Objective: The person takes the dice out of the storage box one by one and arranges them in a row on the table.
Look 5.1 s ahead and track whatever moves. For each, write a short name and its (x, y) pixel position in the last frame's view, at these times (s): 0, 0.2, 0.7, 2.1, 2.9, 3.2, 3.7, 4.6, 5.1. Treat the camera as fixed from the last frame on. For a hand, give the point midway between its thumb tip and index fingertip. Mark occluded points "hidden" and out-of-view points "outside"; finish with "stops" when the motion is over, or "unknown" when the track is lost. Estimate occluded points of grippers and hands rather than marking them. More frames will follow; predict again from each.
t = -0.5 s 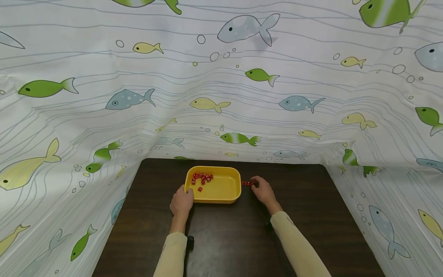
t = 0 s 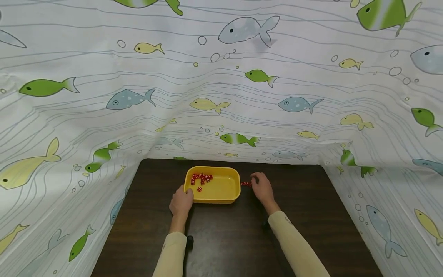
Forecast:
red die: (202, 183) (202, 183) (202, 183) (202, 183) (206, 185) (207, 185) (208, 185) (216, 181) (220, 179)
right hand: (249, 178) (245, 177) (228, 177) (199, 186) (200, 190) (201, 190) (202, 191) (208, 185) (214, 182)

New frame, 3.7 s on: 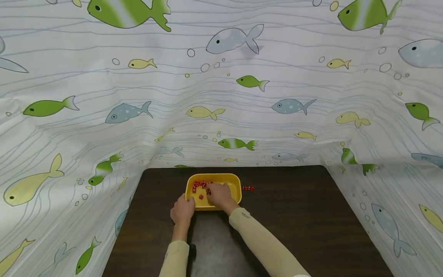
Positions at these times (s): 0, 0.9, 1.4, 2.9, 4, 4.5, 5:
red die: (208, 191) (216, 187) (220, 184) (257, 180) (256, 188) stops
right hand: (203, 197) (209, 191) (214, 187) (250, 181) (254, 188) stops

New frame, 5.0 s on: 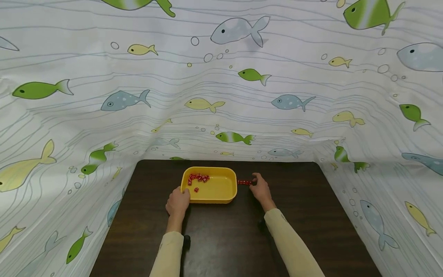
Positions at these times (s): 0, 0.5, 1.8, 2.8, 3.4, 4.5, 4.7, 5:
right hand: (249, 181) (251, 180) (215, 180) (191, 191) stops

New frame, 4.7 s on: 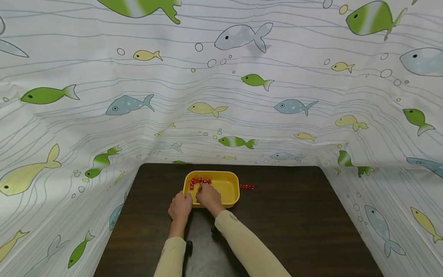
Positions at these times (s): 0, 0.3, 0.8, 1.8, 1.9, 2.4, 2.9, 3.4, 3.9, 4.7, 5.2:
red die: (199, 191) (201, 189) (207, 188) (223, 186) (225, 186) (233, 185) (241, 182) (251, 181) (258, 183) (258, 185) (258, 187)
right hand: (193, 197) (194, 195) (200, 192) (216, 189) (218, 189) (227, 187) (236, 183) (247, 183) (254, 184) stops

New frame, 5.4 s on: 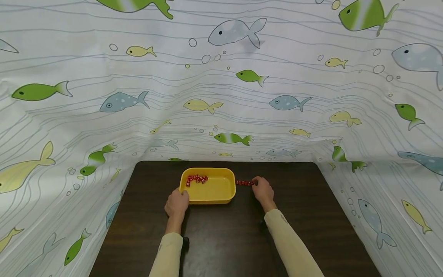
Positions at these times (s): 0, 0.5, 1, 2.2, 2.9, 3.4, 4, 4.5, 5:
right hand: (250, 184) (249, 184) (253, 184) (239, 175) (223, 172) (212, 176) (204, 179) (195, 181) (192, 181)

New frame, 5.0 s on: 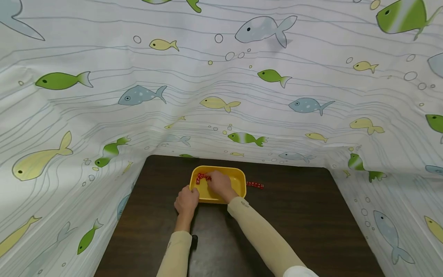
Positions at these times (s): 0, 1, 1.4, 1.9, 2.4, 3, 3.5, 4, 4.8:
red die: (208, 178) (210, 181) (212, 181) (216, 179) (220, 180) (225, 177) (230, 173) (239, 171) (255, 172)
right hand: (203, 179) (205, 186) (207, 186) (210, 182) (214, 185) (218, 179) (224, 176) (233, 173) (250, 172)

